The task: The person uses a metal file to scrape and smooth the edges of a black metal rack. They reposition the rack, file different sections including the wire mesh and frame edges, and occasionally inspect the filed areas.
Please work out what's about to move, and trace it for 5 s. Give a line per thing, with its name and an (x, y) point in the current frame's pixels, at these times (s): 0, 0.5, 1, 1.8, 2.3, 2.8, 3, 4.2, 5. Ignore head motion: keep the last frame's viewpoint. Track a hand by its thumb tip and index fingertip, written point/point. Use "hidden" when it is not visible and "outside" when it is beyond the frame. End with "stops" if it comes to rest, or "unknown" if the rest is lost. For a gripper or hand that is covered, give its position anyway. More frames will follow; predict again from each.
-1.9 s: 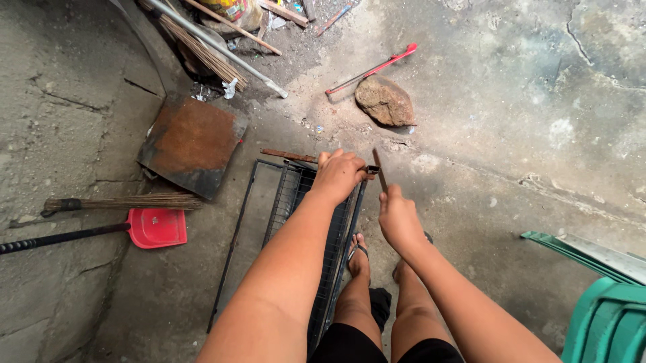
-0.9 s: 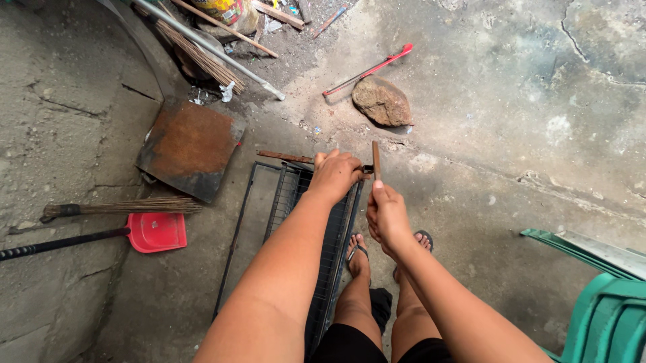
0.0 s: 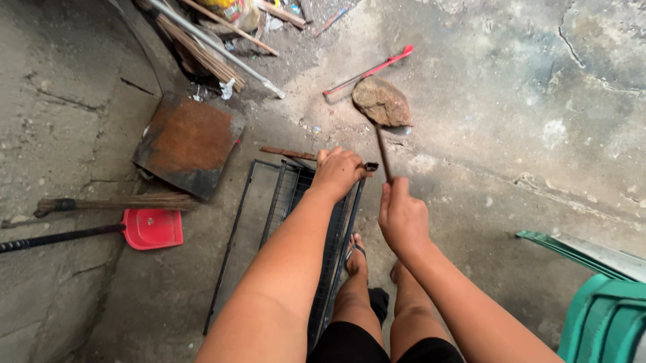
rusty flat metal file: (385, 159) (378, 161) (390, 165) (397, 156) (375, 159) (375, 156) (375, 157) (384, 153) (394, 141)

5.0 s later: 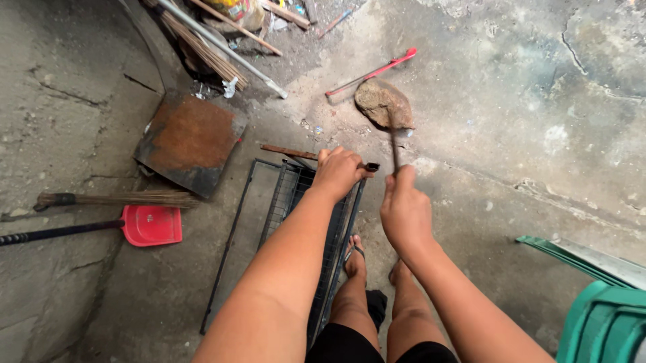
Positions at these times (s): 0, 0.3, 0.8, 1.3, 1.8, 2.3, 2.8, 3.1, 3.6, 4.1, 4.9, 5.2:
rusty flat metal file: (395, 146) (400, 160) (380, 164) (385, 162) (379, 166) (374, 178) (381, 151) (380, 155) (373, 176) (372, 160) (369, 177) (368, 176)
right hand: (387, 183)/(397, 182) (391, 188)/(401, 186) (384, 193)/(393, 190) (382, 186)/(395, 185) (382, 187)/(373, 203) (377, 184)/(370, 204) (382, 183)/(373, 202) (382, 183)/(374, 204) (375, 182)/(369, 203) (373, 190)/(365, 210) (367, 181)/(359, 201) (370, 188)/(364, 210)

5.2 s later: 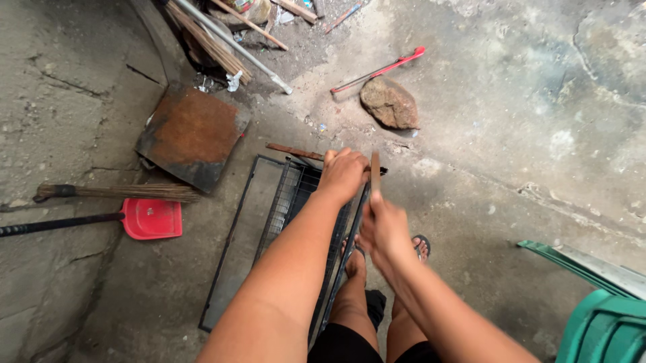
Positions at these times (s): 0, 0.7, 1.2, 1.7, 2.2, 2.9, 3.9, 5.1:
rusty flat metal file: (376, 176) (383, 163) (401, 169) (374, 165) (374, 172) (379, 176) (372, 163) (385, 174)
right hand: (376, 189)/(369, 211) (396, 188)/(391, 172) (410, 201)/(409, 186) (393, 199)/(385, 181) (391, 202)/(380, 177) (393, 197)/(385, 175) (389, 190)/(381, 171) (385, 187)/(384, 175)

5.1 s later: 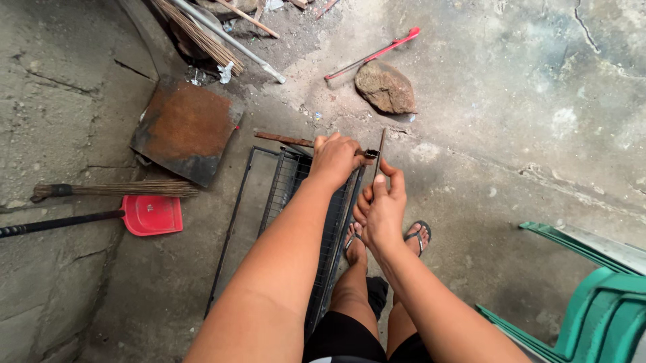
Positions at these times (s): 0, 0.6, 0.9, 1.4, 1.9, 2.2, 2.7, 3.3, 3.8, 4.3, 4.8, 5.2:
rusty flat metal file: (380, 157) (376, 164) (376, 165) (379, 152) (380, 152) (381, 155) (381, 161) (407, 135) (402, 136) (396, 143) (374, 149) (381, 148)
right hand: (380, 170)/(378, 158) (380, 168)/(379, 155) (378, 170)/(377, 157) (380, 174)/(377, 160) (382, 172)/(379, 161) (381, 174)/(380, 162) (381, 173)/(379, 160) (402, 146)/(396, 150) (392, 148)/(381, 153) (396, 165)/(393, 162) (377, 170)/(386, 161) (384, 175)/(395, 174)

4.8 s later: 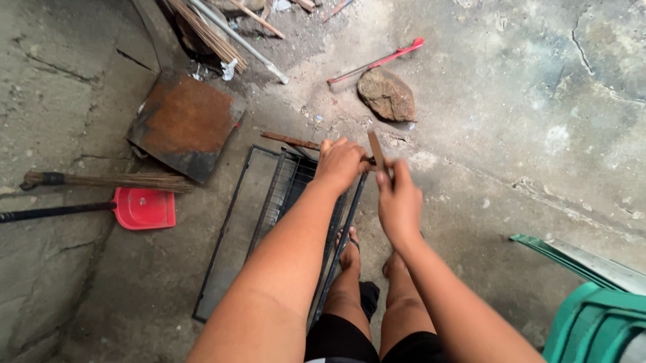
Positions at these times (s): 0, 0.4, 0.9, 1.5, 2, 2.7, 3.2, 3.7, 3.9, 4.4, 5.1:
rusty flat metal file: (378, 154) (385, 154) (389, 155) (381, 159) (386, 157) (378, 153) (390, 163) (391, 160) (384, 148) (407, 139) (438, 179)
black metal rack with wire mesh: (281, 203) (283, 203) (281, 202) (280, 216) (280, 218) (281, 216) (280, 214) (279, 210) (282, 210) (320, 227) (306, 233)
left hand: (370, 168)/(363, 162) (371, 169)/(364, 163) (369, 168)/(363, 163) (355, 163)/(338, 153) (357, 163)/(339, 154) (356, 163)/(338, 155) (356, 162)/(337, 154) (356, 160)/(339, 152) (357, 162)/(340, 154) (355, 161)/(339, 150) (355, 152)/(348, 154)
right hand: (381, 175)/(389, 166) (388, 180)/(398, 180) (391, 172)/(403, 169) (407, 182)/(398, 167) (407, 181)/(400, 167) (403, 180)/(396, 166) (408, 184)/(398, 167) (409, 183)/(400, 168) (403, 174)/(396, 160) (416, 154)/(413, 143) (450, 199)/(444, 184)

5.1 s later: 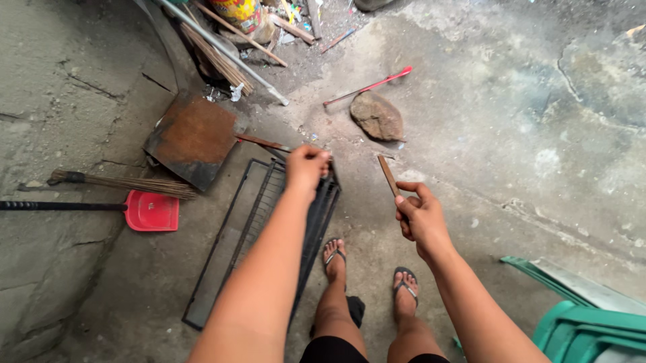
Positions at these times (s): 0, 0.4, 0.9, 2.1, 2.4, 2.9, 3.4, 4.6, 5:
rusty flat metal file: (391, 180) (426, 199) (411, 237) (339, 212) stops
black metal rack with wire mesh: (273, 217) (280, 245) (274, 298) (283, 287) stops
left hand: (329, 154)/(324, 155) (326, 165)/(327, 163) (340, 220)/(341, 215) (331, 234)/(327, 220) (330, 232)/(329, 222) (329, 230)/(327, 222) (334, 231)/(330, 222) (331, 224)/(330, 223) (333, 222)/(329, 223)
right hand: (398, 199)/(397, 187) (433, 215)/(429, 209) (414, 243)/(413, 236) (350, 211)/(347, 204) (345, 218)/(341, 213) (347, 216)/(344, 212) (352, 210)/(345, 207) (345, 214)/(344, 208) (345, 215)/(341, 209)

